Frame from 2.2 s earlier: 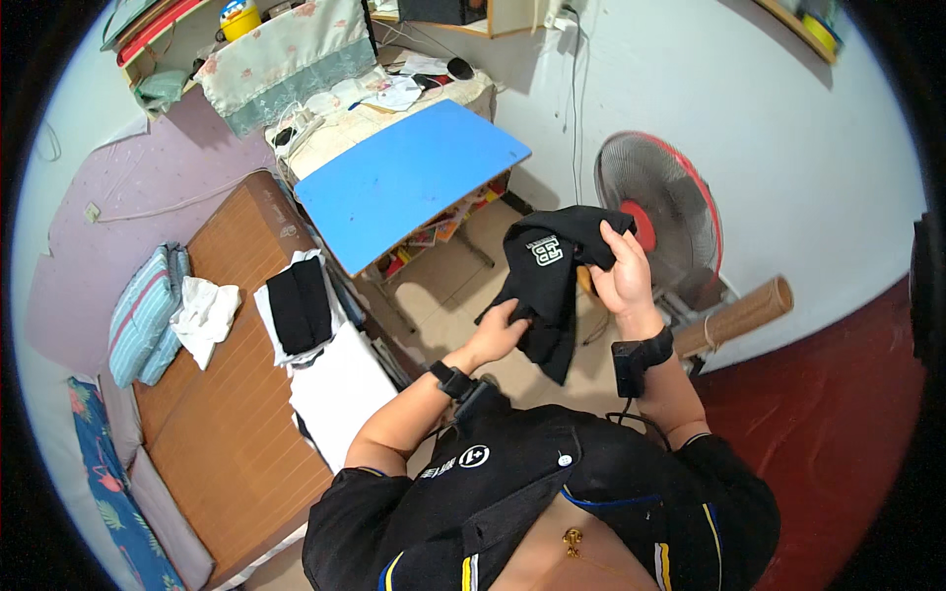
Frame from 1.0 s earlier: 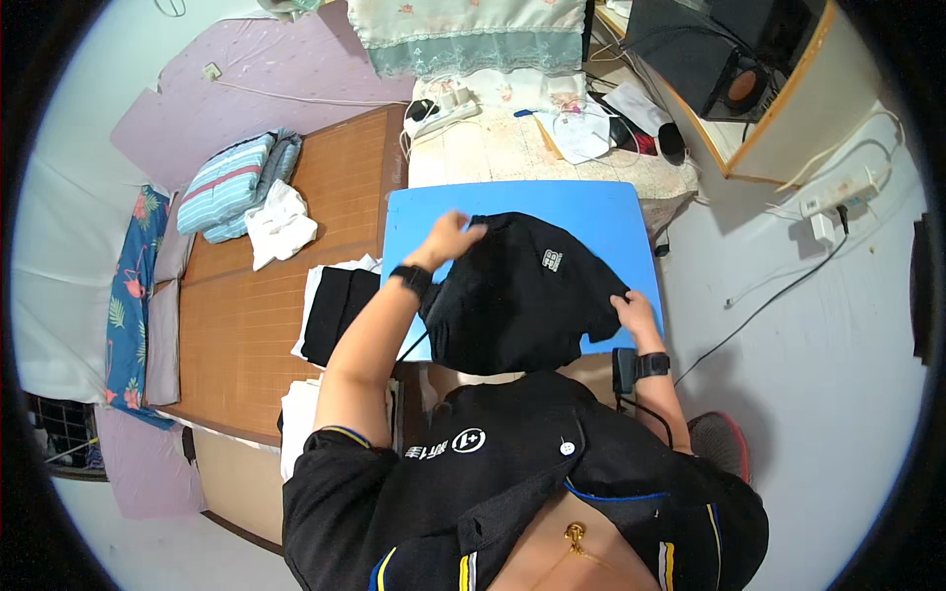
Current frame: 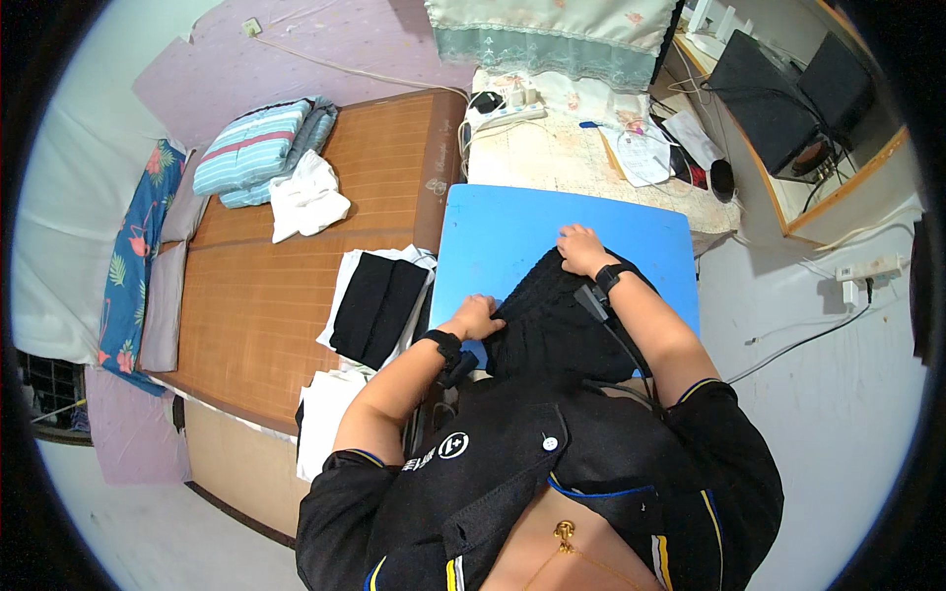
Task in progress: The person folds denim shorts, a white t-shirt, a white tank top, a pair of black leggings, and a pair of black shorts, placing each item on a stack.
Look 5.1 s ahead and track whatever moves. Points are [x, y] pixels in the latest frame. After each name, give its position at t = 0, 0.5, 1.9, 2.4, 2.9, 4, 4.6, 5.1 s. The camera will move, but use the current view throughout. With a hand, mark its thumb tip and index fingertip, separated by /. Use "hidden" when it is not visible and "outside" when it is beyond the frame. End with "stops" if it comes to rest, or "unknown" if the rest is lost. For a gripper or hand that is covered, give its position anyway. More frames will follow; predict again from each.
black shorts with white logo: [559, 321] [558, 315] [567, 299] [552, 308] [561, 295] [576, 226] [600, 214] [618, 202]
left hand: [503, 326]/[490, 314] [499, 305]/[494, 290] [555, 210]/[563, 213] [530, 221]/[531, 210] [534, 197]/[533, 189] [575, 121]/[577, 106] [483, 172]/[489, 201] [519, 200]/[544, 217]
right hand: [568, 261]/[564, 253] [594, 283]/[589, 260] [598, 270]/[616, 264] [562, 289]/[587, 279] [589, 253]/[607, 234] [637, 171]/[639, 130] [661, 139]/[654, 133] [722, 156]/[708, 143]

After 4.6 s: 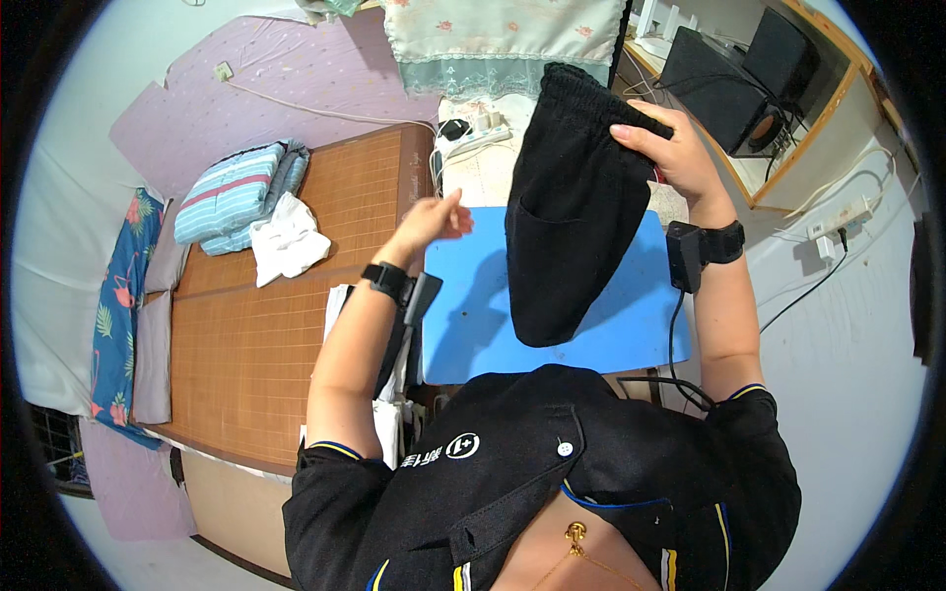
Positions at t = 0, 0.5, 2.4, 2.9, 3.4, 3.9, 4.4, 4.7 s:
black shorts with white logo: [573, 207] [589, 199] [544, 294] [547, 290] [565, 280] [527, 282] [502, 277] [512, 284]
left hand: [460, 190]/[468, 217] [496, 214]/[522, 227] [454, 277]/[432, 267] [454, 272]/[443, 278] [568, 312]/[562, 265] [506, 271]/[503, 272] [456, 290]/[461, 301] [475, 301]/[462, 292]
right hand: [619, 130]/[612, 128] [675, 137]/[662, 129] [643, 302]/[645, 307] [640, 291]/[647, 301] [650, 272]/[643, 262] [561, 249]/[572, 227] [495, 299]/[501, 276] [539, 304]/[542, 284]

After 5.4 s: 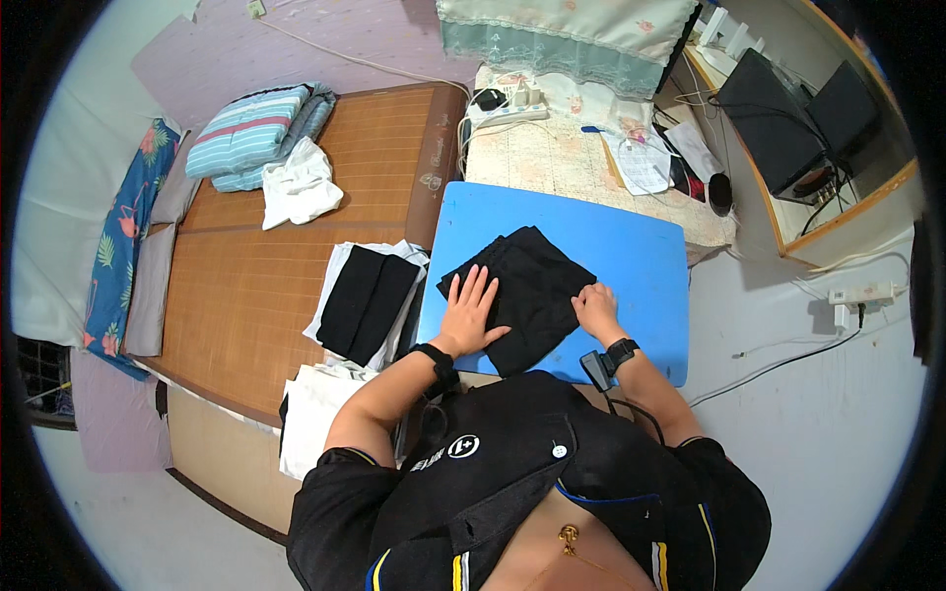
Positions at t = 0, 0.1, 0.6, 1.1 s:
left hand: [507, 327]/[496, 279] [515, 334]/[505, 282] [486, 328]/[471, 306] [478, 343]/[460, 315]

